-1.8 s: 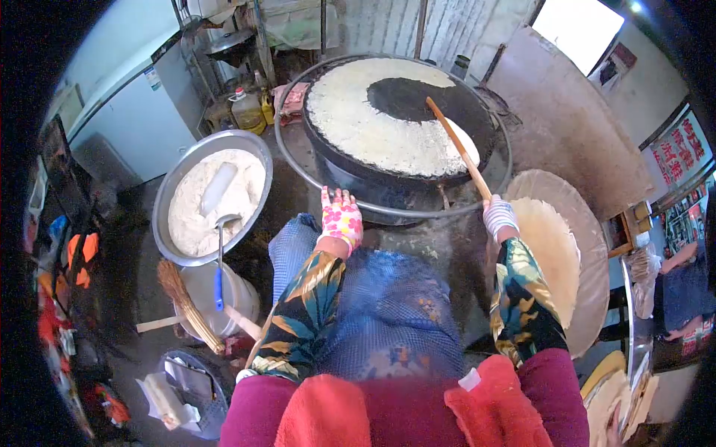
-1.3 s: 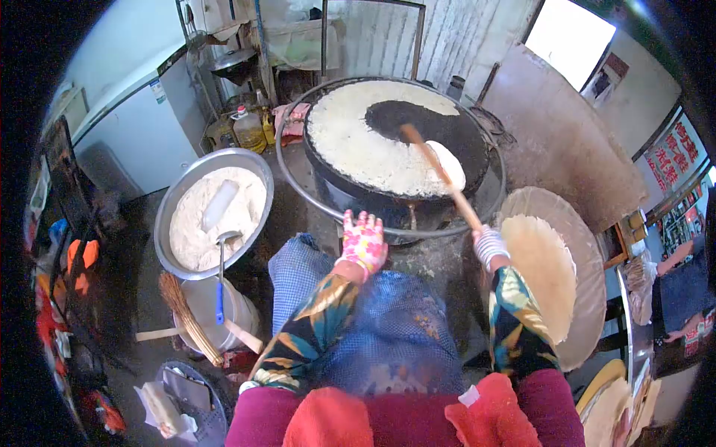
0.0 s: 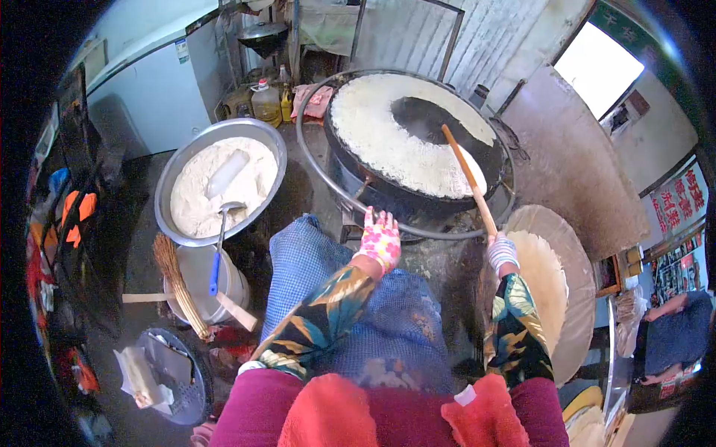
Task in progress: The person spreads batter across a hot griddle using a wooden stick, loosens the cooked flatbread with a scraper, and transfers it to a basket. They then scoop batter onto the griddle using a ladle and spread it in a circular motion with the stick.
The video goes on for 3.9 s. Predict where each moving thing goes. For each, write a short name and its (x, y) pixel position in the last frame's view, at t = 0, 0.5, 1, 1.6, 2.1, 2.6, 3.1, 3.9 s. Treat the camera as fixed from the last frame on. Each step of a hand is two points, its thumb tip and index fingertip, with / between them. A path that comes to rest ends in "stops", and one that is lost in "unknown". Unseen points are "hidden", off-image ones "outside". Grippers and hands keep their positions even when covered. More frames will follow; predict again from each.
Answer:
flat wooden spreading stick: (471, 179) (443, 187) (469, 183) (473, 182) (469, 181) (448, 177) (460, 179) (437, 180)
round rotating griddle with ring rail: (411, 140) (419, 143) (432, 145) (434, 141) (432, 141) (430, 139) (428, 140) (422, 140)
left hand: (394, 246)/(391, 221) (372, 231)/(367, 206) (357, 223)/(351, 203) (377, 239)/(374, 212) (348, 219)/(342, 193) (386, 241)/(386, 217) (347, 210)/(343, 192) (360, 221)/(356, 200)
right hand: (491, 237)/(496, 242) (478, 242)/(485, 244) (483, 234)/(485, 238) (485, 235)/(488, 240) (483, 236)/(485, 242) (474, 235)/(478, 240) (475, 232)/(479, 236) (473, 239)/(480, 241)

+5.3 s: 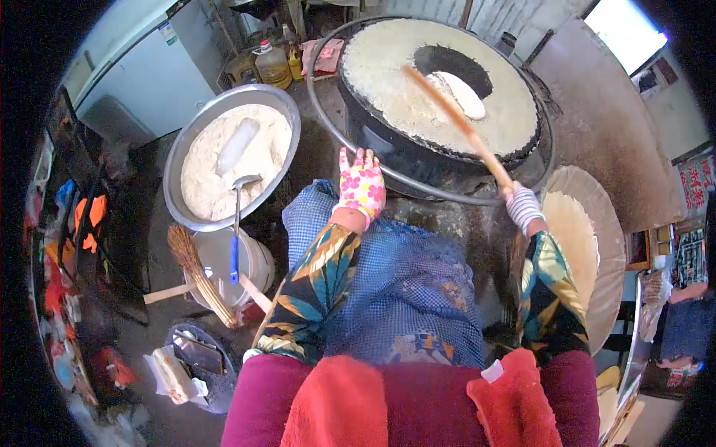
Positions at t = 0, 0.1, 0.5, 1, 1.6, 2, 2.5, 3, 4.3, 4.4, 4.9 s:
flat wooden spreading stick: (464, 126) (482, 118) (478, 111) (486, 114) (494, 117) (489, 111) (503, 121) (494, 124) (514, 135) (502, 126) (505, 124)
round rotating griddle with ring rail: (437, 93) (435, 93) (440, 90) (447, 83) (450, 83) (452, 85) (459, 88) (445, 87) (464, 93) (461, 93) (466, 89)
left hand: (376, 178)/(373, 157) (372, 176)/(366, 153) (367, 162)/(363, 152) (396, 195)/(392, 169) (348, 154)/(336, 130) (428, 210)/(421, 181) (356, 164)/(350, 141) (388, 193)/(382, 168) (349, 169)/(344, 147) (344, 165)/(343, 144) (388, 192)/(387, 168)
right hand: (507, 186)/(514, 188) (517, 179)/(523, 183) (508, 171)/(515, 177) (517, 176)/(522, 182) (521, 177)/(527, 182) (517, 172)/(523, 179) (520, 176)/(521, 183) (522, 187)/(527, 190) (528, 186)/(530, 194) (523, 185)/(525, 190) (525, 182)/(529, 187)

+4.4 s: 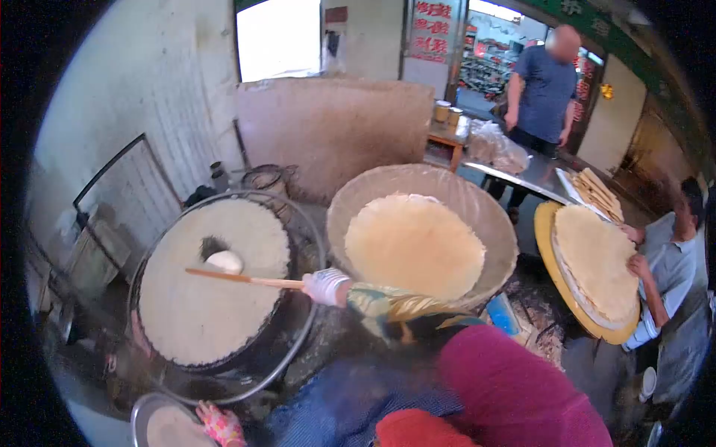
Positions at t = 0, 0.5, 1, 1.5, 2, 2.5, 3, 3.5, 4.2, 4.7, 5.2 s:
flat wooden spreading stick: (248, 279) (253, 268) (253, 285) (267, 266) (258, 267) (262, 303) (233, 304) (225, 304) (218, 325) (226, 332) (243, 305)
metal ladle with blue handle: outside outside outside outside outside outside outside outside (170, 439) (193, 305) (160, 360)
left hand: (226, 411)/(211, 401) (258, 404)/(239, 392) (256, 389)/(237, 375) (269, 388)/(260, 383) (203, 405)/(202, 404) (184, 397)/(185, 396) (291, 391)/(273, 377) outside outside (215, 328)/(201, 319) (160, 372)/(163, 373)
right hand: (305, 290)/(312, 286) (307, 280)/(315, 275) (312, 287)/(320, 282) (327, 271)/(335, 266) (313, 267)/(319, 264) (302, 345)/(300, 332) (265, 342)/(263, 331) (256, 344)/(254, 334) (247, 369)/(245, 359) (259, 376)/(254, 365) (291, 337)/(287, 330)

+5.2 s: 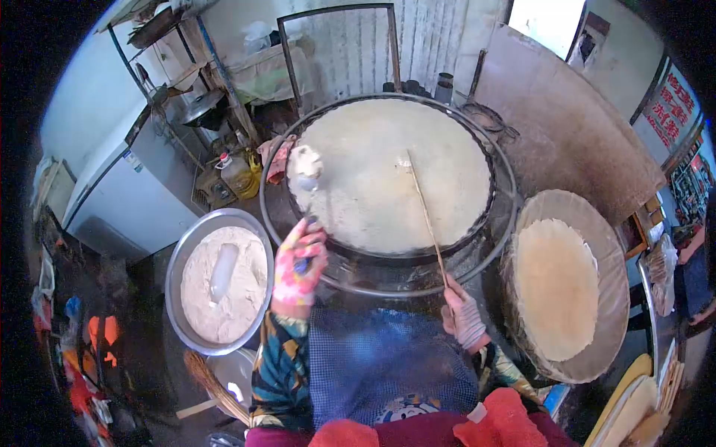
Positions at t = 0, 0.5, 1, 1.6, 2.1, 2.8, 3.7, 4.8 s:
flat wooden spreading stick: (430, 227) (427, 210) (450, 168) (338, 212) (393, 231) (398, 221) (377, 250) (484, 191)
metal ladle with blue handle: (307, 212) (247, 325) stops
left hand: (299, 225)/(303, 229) (247, 335)/(248, 336) (237, 344)/(226, 337) (304, 301)/(290, 277) (360, 298)/(356, 288) (433, 300)/(431, 288) (391, 337)/(391, 335) (282, 243)/(282, 242)
right hand: (450, 289)/(446, 277) (474, 273)/(466, 280) (466, 216)/(466, 203) (376, 271)/(372, 255) (424, 296)/(424, 276) (430, 276)/(428, 257) (428, 301)/(422, 285) (502, 250)/(505, 230)

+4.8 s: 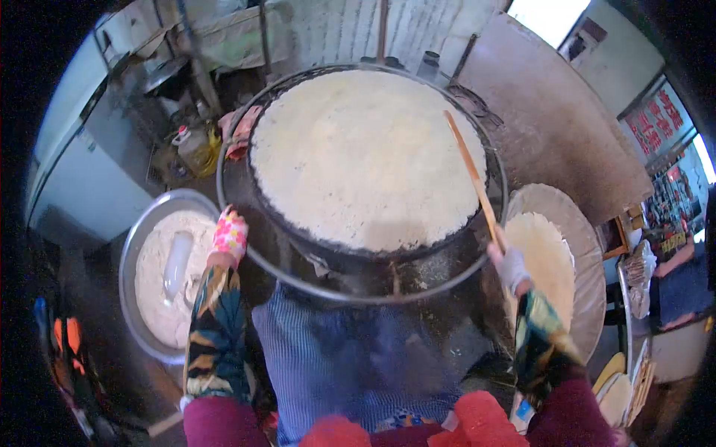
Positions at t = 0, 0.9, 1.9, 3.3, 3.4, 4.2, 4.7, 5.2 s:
long wooden scraper paddle: hidden (245, 424) (361, 331) (459, 264) (441, 244) (454, 250) (302, 222) (457, 233)
left hand: (240, 233)/(240, 232) (352, 381)/(344, 370) (425, 371)/(416, 318) (461, 259)/(463, 222) (444, 244)/(439, 209) (452, 247)/(458, 212) (304, 213)/(290, 174) (462, 226)/(464, 191)
right hand: (493, 248)/(497, 226) outside (449, 417)/(446, 389) (472, 345)/(467, 326) (470, 330)/(460, 312) (467, 336)/(463, 320) (375, 288)/(365, 267) (477, 320)/(470, 303)

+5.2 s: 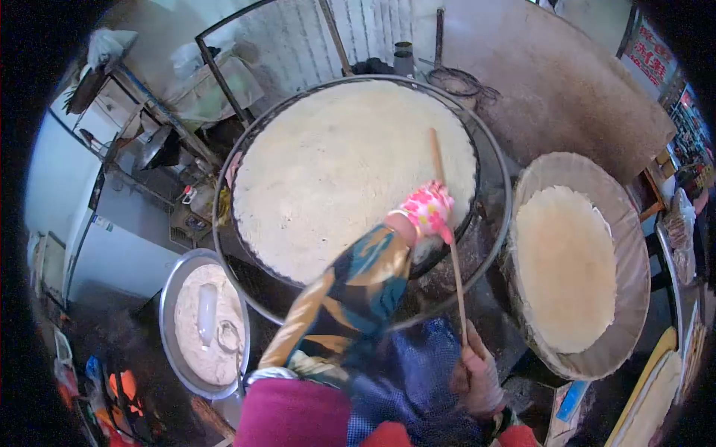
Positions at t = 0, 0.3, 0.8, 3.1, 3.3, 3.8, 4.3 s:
long wooden scraper paddle: (451, 244) (359, 242) (465, 248) hidden (446, 339) (409, 248) (288, 294)
left hand: (450, 237)/(447, 196) (359, 245)/(341, 211) (452, 264)/(453, 207) unknown
right hand: (467, 351)/(466, 327) (411, 340)/(401, 319) (474, 374)/(484, 346) unknown

